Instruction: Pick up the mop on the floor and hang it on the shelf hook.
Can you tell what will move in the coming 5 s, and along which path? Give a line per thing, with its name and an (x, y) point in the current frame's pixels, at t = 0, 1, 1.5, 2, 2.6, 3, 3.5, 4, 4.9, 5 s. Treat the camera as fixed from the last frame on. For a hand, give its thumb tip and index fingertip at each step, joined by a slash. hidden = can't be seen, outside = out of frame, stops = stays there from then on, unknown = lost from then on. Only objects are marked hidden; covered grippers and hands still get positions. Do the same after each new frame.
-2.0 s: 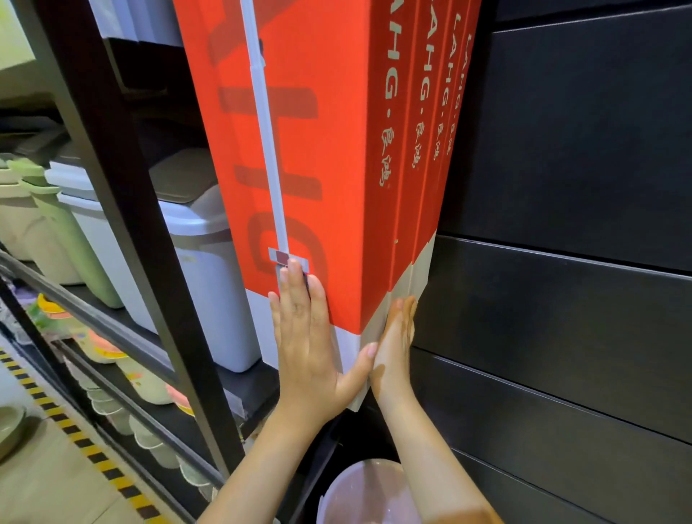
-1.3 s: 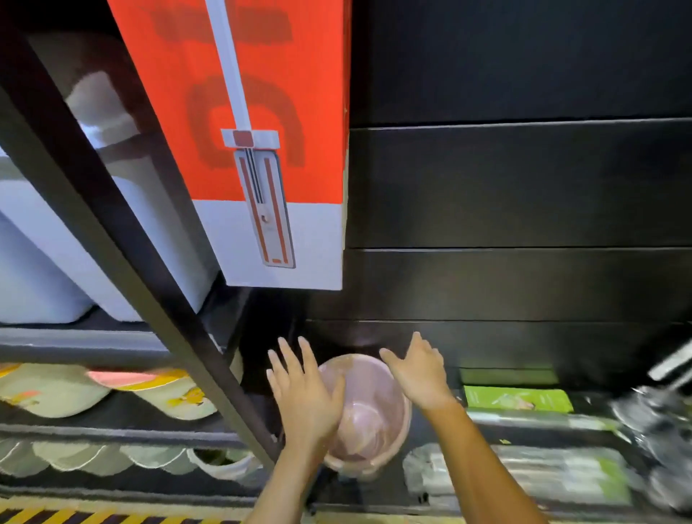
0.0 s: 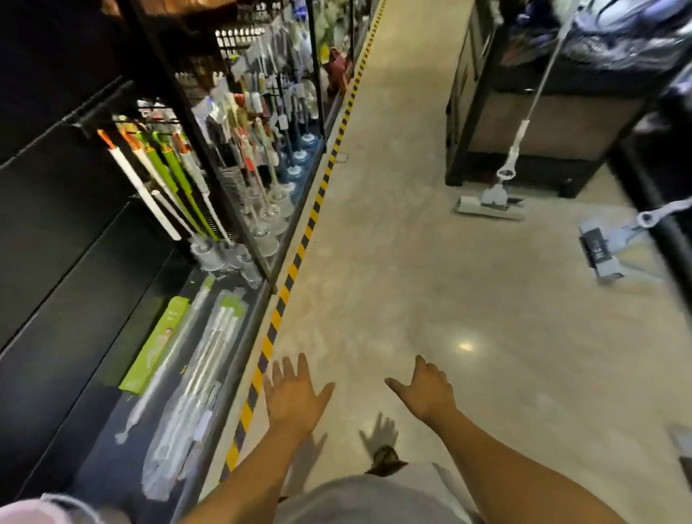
white sponge mop with steel pole: (537, 97) (537, 97) (537, 97) (537, 97) (537, 97) (537, 97) (539, 94) (541, 90) (537, 77) (535, 83)
left hand: (333, 377)/(299, 349) (489, 213)/(472, 194) (504, 169)/(484, 157) (575, 116)/(549, 111) (548, 63)/(529, 64) (572, 6)/(557, 5) (584, 4)/(577, 11) (581, 3)/(576, 6) outside outside
right hand: (387, 373)/(421, 354) (531, 232)/(559, 242) (549, 179)/(566, 197) (609, 124)/(624, 139) (572, 90)/(583, 100) (558, 55)/(568, 66) (565, 34)/(565, 40) (571, 25)/(569, 26) outside outside

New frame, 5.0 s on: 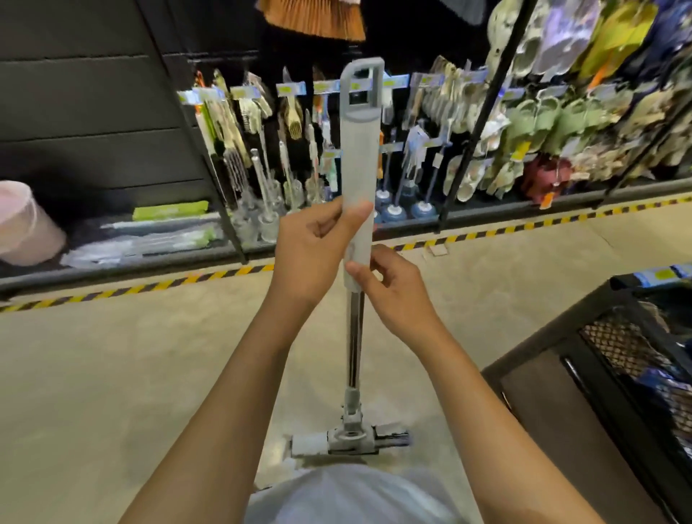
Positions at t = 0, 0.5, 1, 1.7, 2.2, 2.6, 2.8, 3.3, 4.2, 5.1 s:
white sponge mop with steel pole: (355, 340) (187, 310) (38, 211) outside outside outside outside outside outside outside
left hand: (369, 196)/(378, 208) (63, 153)/(75, 168) outside outside outside outside outside outside outside outside
right hand: (346, 260)/(343, 255) (97, 218)/(107, 217) outside outside outside outside outside outside outside outside

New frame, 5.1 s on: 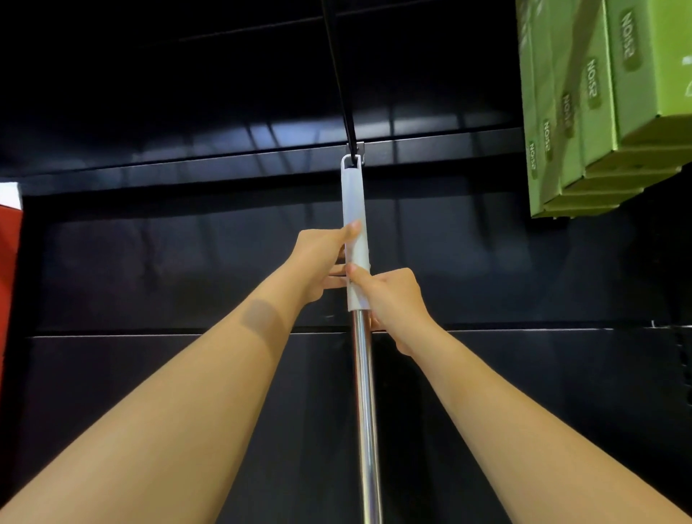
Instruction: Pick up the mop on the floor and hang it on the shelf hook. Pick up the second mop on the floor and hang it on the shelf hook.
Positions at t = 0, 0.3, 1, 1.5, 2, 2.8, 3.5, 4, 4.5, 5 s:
white sponge mop with steel pole: (367, 411) (368, 409) outside stops
left hand: (361, 225)/(352, 236) (359, 229)/(356, 237) (335, 278)/(318, 298) outside/(357, 437) unknown
right hand: (349, 264)/(357, 282) (352, 266)/(351, 295) (375, 343)/(404, 329) unknown

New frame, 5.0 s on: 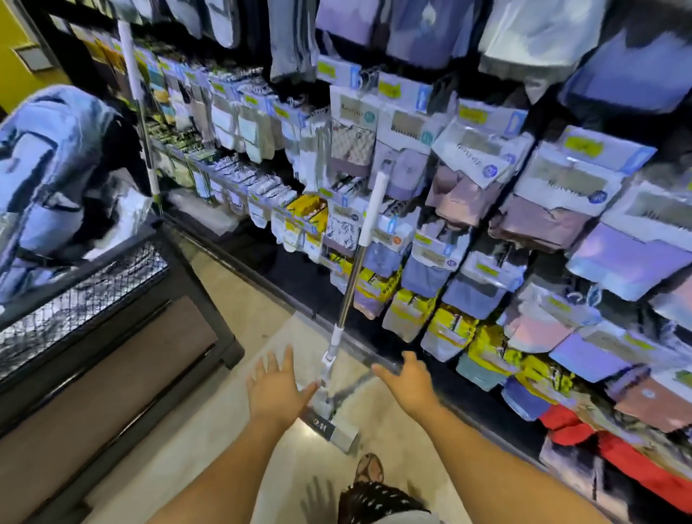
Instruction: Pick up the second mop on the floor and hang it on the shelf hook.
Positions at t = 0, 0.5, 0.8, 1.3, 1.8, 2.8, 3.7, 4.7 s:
white sponge mop with steel pole: (349, 292) (349, 292) (351, 289) (344, 300) (333, 328) outside outside hidden
left hand: (318, 374)/(286, 341) (342, 268)/(313, 245) (346, 236)/(329, 220) (349, 236)/(353, 234) (346, 269)/(345, 279) unknown
right hand: (372, 364)/(402, 354) (377, 231)/(398, 227) (371, 193)/(387, 194) (357, 200)/(360, 202) (340, 219)/(351, 220) unknown

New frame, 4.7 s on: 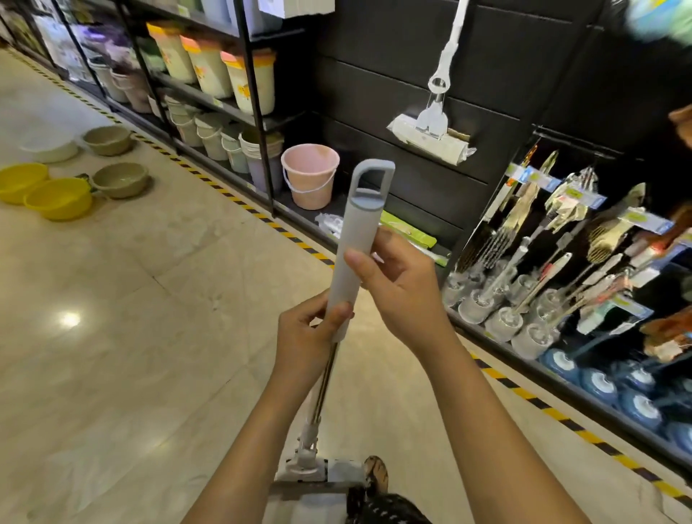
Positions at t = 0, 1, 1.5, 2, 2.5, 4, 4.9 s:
white sponge mop with steel pole: (324, 384) (390, 133) (364, 59) outside outside outside outside
left hand: (349, 298)/(354, 307) (413, 96)/(413, 108) outside/(402, 19) outside outside outside outside
right hand: (344, 250)/(346, 225) (410, 52)/(407, 50) outside outside outside outside outside

